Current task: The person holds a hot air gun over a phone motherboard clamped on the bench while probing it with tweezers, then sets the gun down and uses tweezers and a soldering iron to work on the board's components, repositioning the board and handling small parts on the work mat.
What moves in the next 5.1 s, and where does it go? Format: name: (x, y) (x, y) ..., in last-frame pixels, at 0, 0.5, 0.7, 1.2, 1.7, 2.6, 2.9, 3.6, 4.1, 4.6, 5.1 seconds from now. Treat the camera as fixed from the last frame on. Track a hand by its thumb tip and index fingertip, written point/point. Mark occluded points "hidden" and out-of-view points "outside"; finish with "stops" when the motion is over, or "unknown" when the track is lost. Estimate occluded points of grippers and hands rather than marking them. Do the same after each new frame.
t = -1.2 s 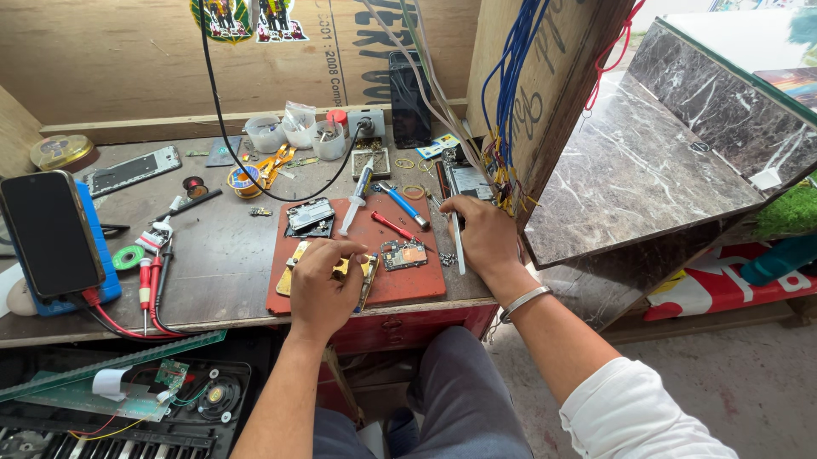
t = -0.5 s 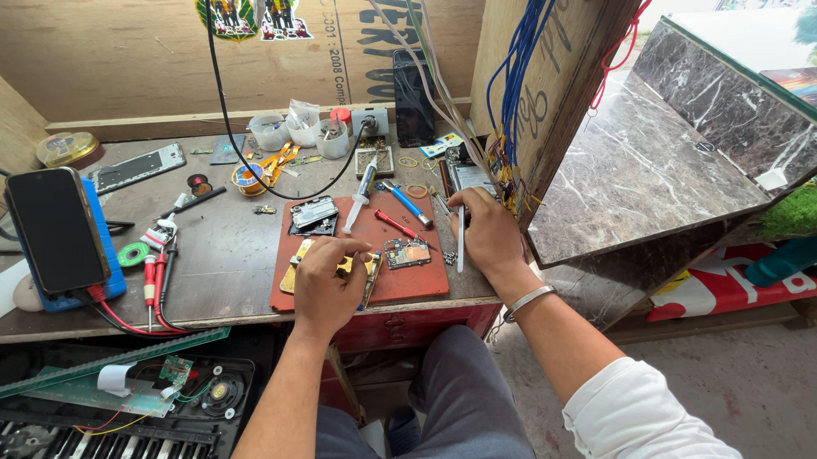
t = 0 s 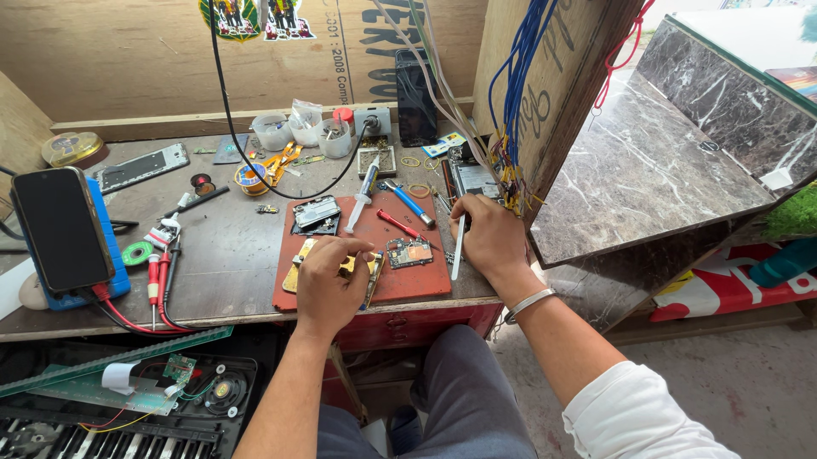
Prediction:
silver metal tweezers: (458, 247) (460, 249) (461, 248) (458, 249) (457, 247) (458, 249) (456, 247) (465, 242) (498, 226) (505, 225) (480, 225)
right hand: (450, 220)/(457, 214) (451, 226)/(454, 217) (450, 230)/(454, 218) (449, 230)/(454, 217) (449, 225)/(455, 218) (449, 229)/(455, 220) (451, 224)/(455, 217) (448, 208)/(457, 207) (470, 196)/(477, 198) (468, 196)/(466, 203) (457, 214)/(461, 210)

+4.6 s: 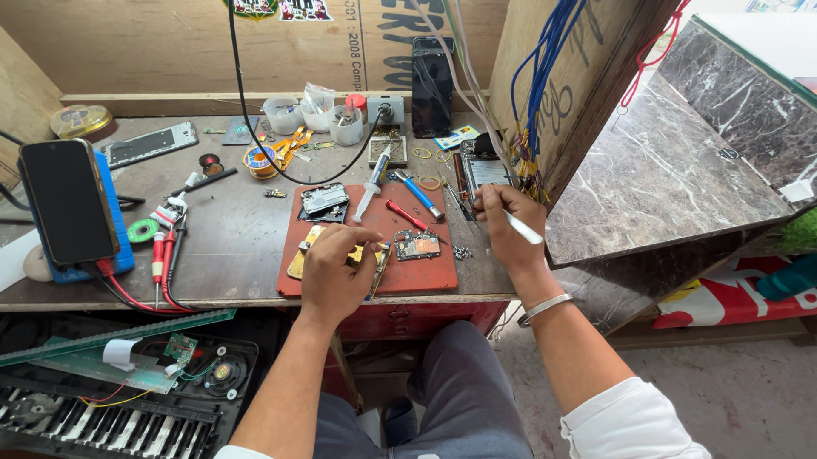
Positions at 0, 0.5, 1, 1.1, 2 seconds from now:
silver metal tweezers: (517, 223) (491, 221) (493, 222) (491, 222) (501, 220)
right hand: (481, 191)/(479, 198) (468, 210)/(473, 205) stops

